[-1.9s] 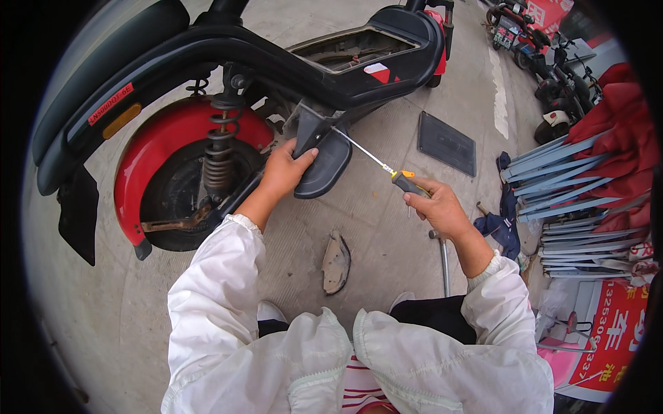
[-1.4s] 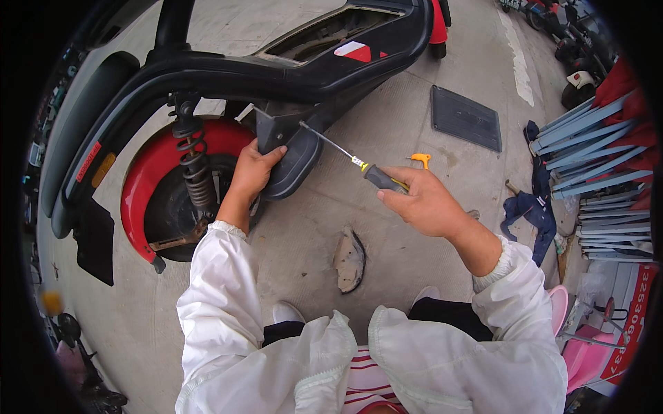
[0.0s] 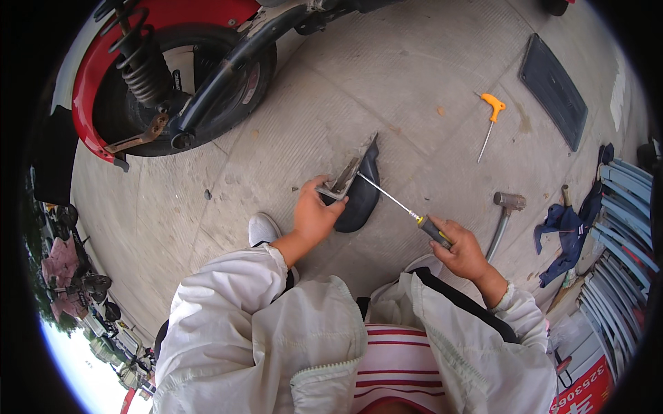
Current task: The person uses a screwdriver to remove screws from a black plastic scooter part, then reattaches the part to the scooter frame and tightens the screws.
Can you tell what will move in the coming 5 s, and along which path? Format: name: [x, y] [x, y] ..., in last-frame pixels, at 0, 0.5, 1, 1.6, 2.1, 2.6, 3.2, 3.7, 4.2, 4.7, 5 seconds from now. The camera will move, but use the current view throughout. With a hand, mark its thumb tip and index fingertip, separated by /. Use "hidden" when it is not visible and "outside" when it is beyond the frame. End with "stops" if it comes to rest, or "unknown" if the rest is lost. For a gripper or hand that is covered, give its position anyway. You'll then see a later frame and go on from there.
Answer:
grey and yellow screwdriver: [418, 219] [419, 215] [419, 212] [421, 213] [420, 217] [415, 215] [405, 210] [404, 203] [415, 208] [409, 204] [411, 201]
black plastic scooter cover with metal bracket: [357, 188] [355, 188] [354, 187] [355, 187] [361, 191] [356, 189] [353, 184] [345, 179] [354, 183] stops
left hand: [343, 201]/[327, 181] [348, 198]/[346, 171] [346, 195]/[347, 167] [336, 199]/[345, 170] [346, 190]/[347, 175] [340, 185]/[340, 168] [337, 166]/[335, 158] [334, 161]/[327, 152] [340, 171]/[337, 159] [336, 168]/[334, 153] [337, 166]/[334, 150]
right hand: [435, 246]/[431, 217] [435, 242]/[431, 213] [436, 238]/[433, 210] [438, 239]/[436, 212] [439, 244]/[446, 226] [432, 244]/[438, 227] [421, 240]/[427, 223] [418, 232]/[426, 215] [430, 229]/[439, 217] [429, 228]/[436, 214] [437, 236]/[446, 212]

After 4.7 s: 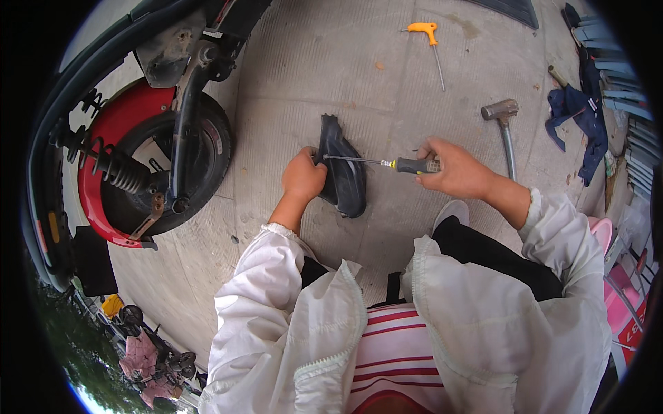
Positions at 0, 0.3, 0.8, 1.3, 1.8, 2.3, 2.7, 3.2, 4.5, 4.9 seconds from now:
grey and yellow screwdriver: [392, 164] [387, 160] [382, 165] [391, 162] [422, 161] [419, 171] [417, 167] [413, 175] [394, 175] [386, 179]
black plastic scooter cover with metal bracket: [341, 170] [340, 170] [337, 168] [337, 171] [356, 168] [353, 170] [348, 168] [349, 170] [345, 166] [344, 167]
left hand: [320, 165]/[315, 154] [321, 163]/[314, 151] [318, 161]/[313, 149] [303, 186]/[280, 179] [346, 185]/[336, 177] [344, 183]/[333, 174] [338, 178]/[326, 177] [339, 176]/[326, 169] [326, 159]/[321, 157] [324, 155]/[319, 151]
right hand: [421, 177]/[424, 160] [431, 180]/[427, 153] [411, 183]/[420, 168] [422, 167]/[429, 167] [449, 171]/[445, 161] [444, 186]/[441, 174] [445, 187]/[443, 167] [443, 200]/[436, 175] [433, 204]/[410, 177] [421, 205]/[403, 179]

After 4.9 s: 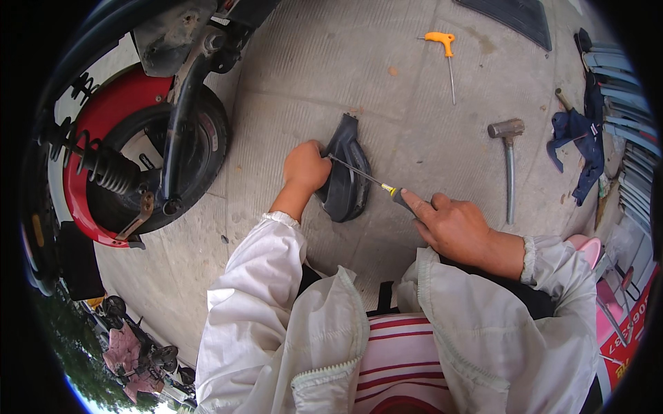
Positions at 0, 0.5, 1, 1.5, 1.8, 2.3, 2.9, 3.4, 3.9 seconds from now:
grey and yellow screwdriver: [392, 191] [393, 187] [391, 180] [393, 179] [390, 178] [391, 178] [384, 181] [376, 180] [375, 182]
left hand: [324, 159]/[319, 154] [324, 158]/[322, 150] [324, 157]/[320, 149] [323, 156]/[321, 146] [321, 156]/[318, 146] [322, 155]/[321, 146] [323, 154]/[323, 145] [323, 151]/[324, 145] [329, 148]/[329, 141]
right hand: [424, 220]/[409, 194] [416, 203]/[419, 199] [414, 201]/[420, 181] [413, 197]/[424, 182] [413, 183]/[416, 200] [412, 190]/[411, 198] [400, 200]/[410, 186] [391, 196]/[406, 185] [393, 198]/[404, 183]

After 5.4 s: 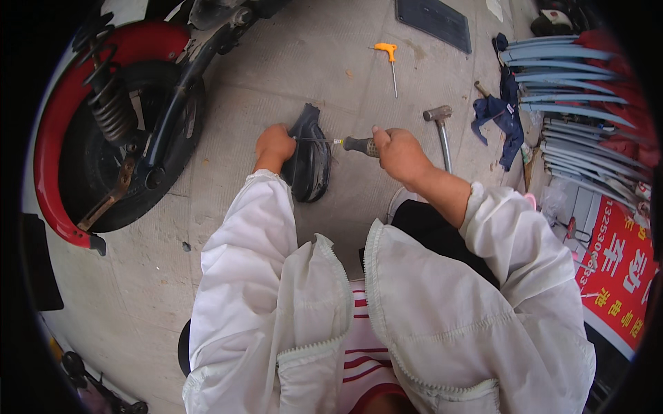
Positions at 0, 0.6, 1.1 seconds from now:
right hand: [369, 136]/[379, 143] [360, 146]/[372, 160] [364, 144]/[373, 139]

